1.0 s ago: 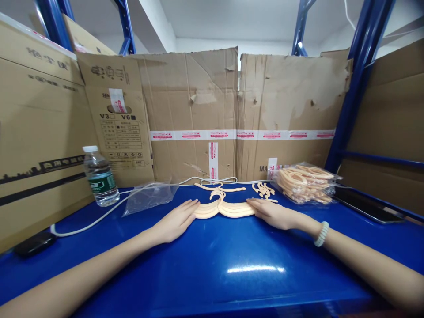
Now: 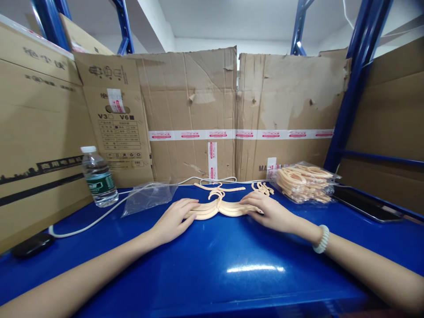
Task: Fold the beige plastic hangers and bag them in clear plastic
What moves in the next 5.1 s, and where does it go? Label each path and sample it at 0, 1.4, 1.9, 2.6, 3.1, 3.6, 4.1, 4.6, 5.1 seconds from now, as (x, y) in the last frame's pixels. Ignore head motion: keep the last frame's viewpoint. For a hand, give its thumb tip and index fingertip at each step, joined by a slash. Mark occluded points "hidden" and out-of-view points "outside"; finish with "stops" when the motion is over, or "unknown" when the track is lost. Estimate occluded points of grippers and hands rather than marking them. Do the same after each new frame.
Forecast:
beige plastic hanger: (220, 188) (220, 188) (220, 188) (220, 188) (221, 182) (220, 200) (220, 201) stops
beige hanger end hook: hidden hidden hidden hidden (262, 188) (259, 179) (262, 184) (262, 193) (261, 194)
left hand: (194, 213)/(201, 207) (186, 204)/(193, 207) (196, 197)/(198, 193) (210, 191)/(211, 186) (211, 182)/(211, 178) (202, 209)/(207, 206) (200, 211)/(209, 207) (199, 211)/(206, 210) (199, 211)/(206, 211)
right hand: (249, 211)/(239, 208) (269, 188)/(265, 189) (266, 185)/(263, 186) (258, 194)/(260, 194) (259, 185)/(262, 187) (271, 173)/(268, 174) (255, 194)/(256, 183) (255, 205)/(257, 206) (254, 205)/(258, 205)

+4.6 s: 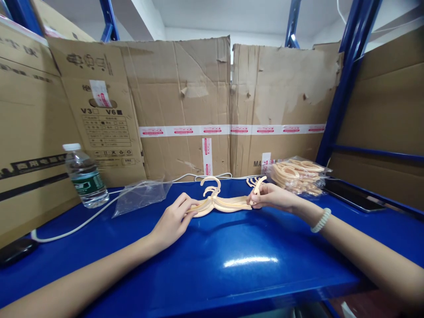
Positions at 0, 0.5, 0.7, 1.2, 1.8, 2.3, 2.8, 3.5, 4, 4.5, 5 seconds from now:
beige plastic hanger: (213, 199) (213, 200) (213, 200) (208, 195) (213, 206) (215, 209) (215, 209) (214, 210) (215, 209) (221, 197) (222, 196)
beige hanger end hook: (257, 188) (256, 190) (256, 189) (257, 185) (262, 201) (268, 204) stops
left hand: (194, 209)/(201, 207) (194, 209)/(201, 208) (194, 209)/(201, 209) (196, 208)/(202, 205) (190, 215)/(192, 215) (194, 219)/(193, 223) (195, 222)/(196, 223) (197, 220)/(198, 223) (203, 220)/(201, 202) (211, 202)/(210, 191) (206, 206)/(212, 190)
right hand: (250, 201)/(252, 201) (249, 200)/(253, 200) (248, 199)/(254, 199) (246, 192)/(251, 193) (267, 200)/(267, 198) (268, 196)/(267, 197) (256, 186)/(252, 181) (242, 186)/(241, 183) (234, 202)/(232, 188) (237, 198)/(236, 188) (246, 177)/(243, 175)

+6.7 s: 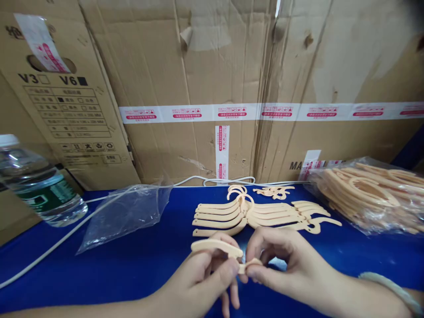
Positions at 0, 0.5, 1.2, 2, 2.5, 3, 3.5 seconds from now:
beige plastic hanger: (246, 220) (246, 220) (246, 213) (271, 220) (274, 231) (269, 243) (261, 211)
beige hanger end hook: (316, 225) (316, 225) (322, 215) hidden hidden hidden hidden
beige hanger end hook: (229, 254) (192, 222) (185, 217) (181, 219) (185, 227) (177, 228) (170, 233)
left hand: (244, 260)/(244, 263) (212, 226)/(202, 236) (203, 228)/(198, 233) (197, 228)/(193, 232) (199, 235)/(192, 239) (196, 234)/(188, 238) (196, 231)/(183, 236)
right hand: (245, 270)/(250, 271) (268, 280)/(248, 220) (277, 227)/(276, 231) (295, 234)/(289, 226) (298, 238)/(291, 231) (299, 247)/(290, 241) (291, 241)/(287, 228)

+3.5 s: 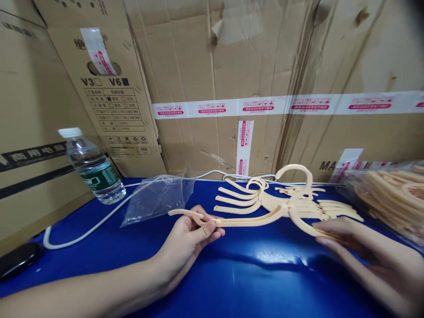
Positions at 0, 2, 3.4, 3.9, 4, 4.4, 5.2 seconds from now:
beige plastic hanger: (286, 209) (272, 224) stops
beige hanger end hook: (196, 218) (201, 233) (206, 233) stops
beige hanger end hook: hidden hidden (293, 191) (286, 187) (286, 184) (286, 177) (218, 224)
left hand: (223, 219)/(209, 223) (191, 222)/(194, 227) unknown
right hand: (320, 243)/(317, 229) (367, 246)/(376, 252) (302, 186)/(298, 188) (281, 189)/(287, 189) (283, 185)/(288, 186) (289, 184)/(296, 182) (294, 212)/(291, 210)

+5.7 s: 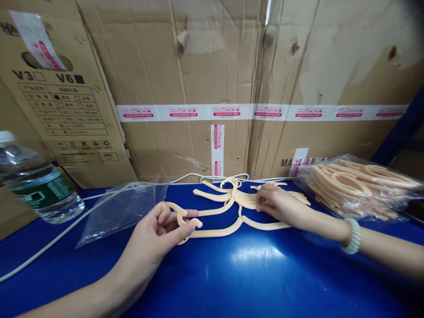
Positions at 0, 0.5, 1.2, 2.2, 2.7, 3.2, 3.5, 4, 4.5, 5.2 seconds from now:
beige plastic hanger: (234, 199) (254, 173) (266, 205) (272, 234) (263, 231) (264, 199) (251, 214) (243, 226) stops
beige hanger end hook: (182, 216) (177, 203) (172, 212) (181, 221) (176, 219) (172, 224) (173, 250) (167, 249) (169, 245) (172, 240)
left hand: (198, 221)/(162, 227) (188, 207)/(164, 220) (197, 221)/(191, 215) (199, 231)/(196, 236) (198, 229)/(185, 235) (203, 231)/(190, 237) outside outside/(228, 274) (215, 314)/(226, 270) outside/(230, 268)
right hand: (259, 205)/(260, 207) (277, 194)/(273, 186) (291, 225)/(283, 222) (297, 240)/(287, 232) (294, 247)/(283, 237) (292, 233)/(282, 221) (284, 239)/(276, 235) (282, 234)/(275, 240) (298, 231)/(286, 216) (297, 224)/(287, 219)

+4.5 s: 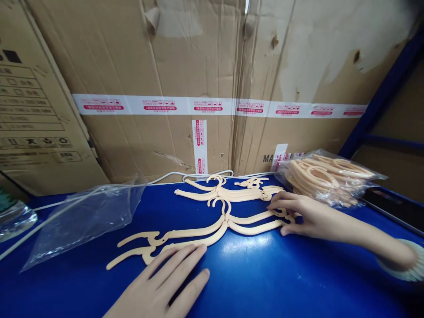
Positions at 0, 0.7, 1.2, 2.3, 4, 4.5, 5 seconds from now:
beige hanger end hook: hidden hidden hidden (248, 182) (248, 182) (245, 181) (202, 239)
right hand: (278, 225)/(267, 211) (276, 218)/(268, 214) (272, 230)/(259, 225) (267, 255)/(262, 262) (258, 180)/(253, 183) (243, 176)/(244, 182) (218, 240)/(223, 241)

